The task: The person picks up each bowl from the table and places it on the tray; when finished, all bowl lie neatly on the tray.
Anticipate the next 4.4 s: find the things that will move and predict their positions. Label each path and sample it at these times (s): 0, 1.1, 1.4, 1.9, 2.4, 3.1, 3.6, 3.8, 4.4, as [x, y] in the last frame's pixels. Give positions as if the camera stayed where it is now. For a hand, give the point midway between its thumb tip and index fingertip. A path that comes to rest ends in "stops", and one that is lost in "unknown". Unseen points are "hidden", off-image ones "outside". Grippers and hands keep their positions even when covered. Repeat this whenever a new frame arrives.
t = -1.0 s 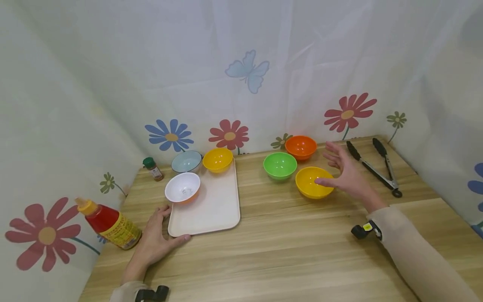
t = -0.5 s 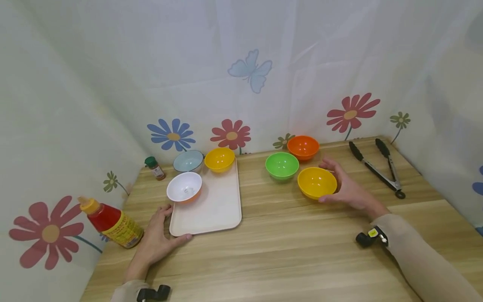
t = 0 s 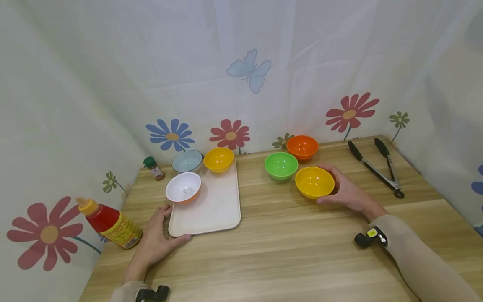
yellow plastic bowl: [315, 183] [316, 166] [311, 159] [298, 158] [281, 158] [256, 158] [238, 159] [233, 161] [220, 169]
right hand: [311, 180] [311, 164] [307, 158] [295, 156] [278, 156] [254, 156] [236, 158] [230, 160] [218, 168]

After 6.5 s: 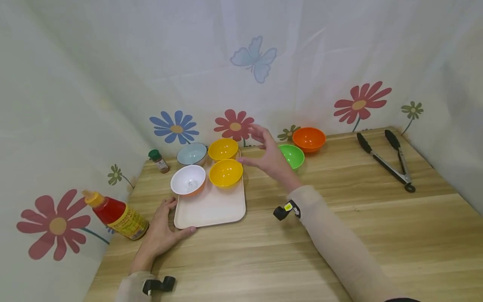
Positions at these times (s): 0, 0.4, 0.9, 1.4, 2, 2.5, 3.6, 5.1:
green plastic bowl: [292, 156] [292, 156] [292, 156] [292, 156] [289, 157] [290, 156] [267, 154] [209, 180]
right hand: [240, 141] [268, 133] [290, 143] [289, 153] [285, 158] [284, 157] [265, 153] [209, 179]

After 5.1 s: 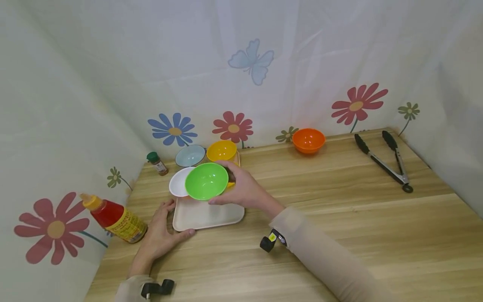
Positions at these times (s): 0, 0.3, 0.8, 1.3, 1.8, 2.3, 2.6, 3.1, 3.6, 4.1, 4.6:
green plastic bowl: [207, 182] [195, 189] [181, 199] [183, 204] [185, 208] stops
right hand: [208, 180] [198, 187] [184, 197] [186, 201] [189, 205] [188, 208] [188, 208] [188, 204] [195, 184] [218, 160] [248, 144]

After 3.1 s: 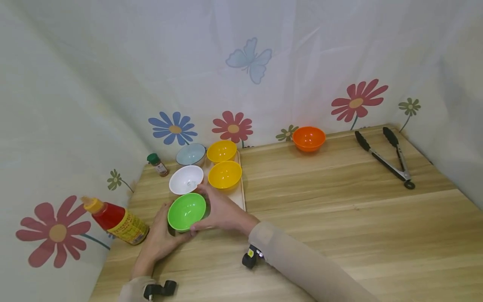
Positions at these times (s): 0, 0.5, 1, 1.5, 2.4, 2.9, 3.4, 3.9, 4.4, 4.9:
right hand: [189, 204] [195, 185] [217, 160] [248, 143] [289, 120] [308, 111] [311, 118] [308, 133] [306, 137] [305, 137]

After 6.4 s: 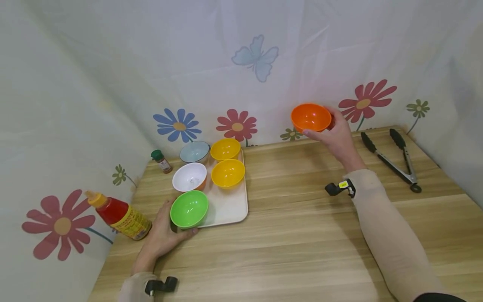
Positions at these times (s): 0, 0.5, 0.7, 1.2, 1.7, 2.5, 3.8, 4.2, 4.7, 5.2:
orange plastic bowl: [311, 118] [298, 119] [291, 122] [274, 131] [260, 142] [236, 173] [228, 204] stops
right hand: [307, 118] [295, 120] [289, 121] [272, 131] [258, 142] [233, 170] [227, 201] [228, 201] [228, 200] [233, 195]

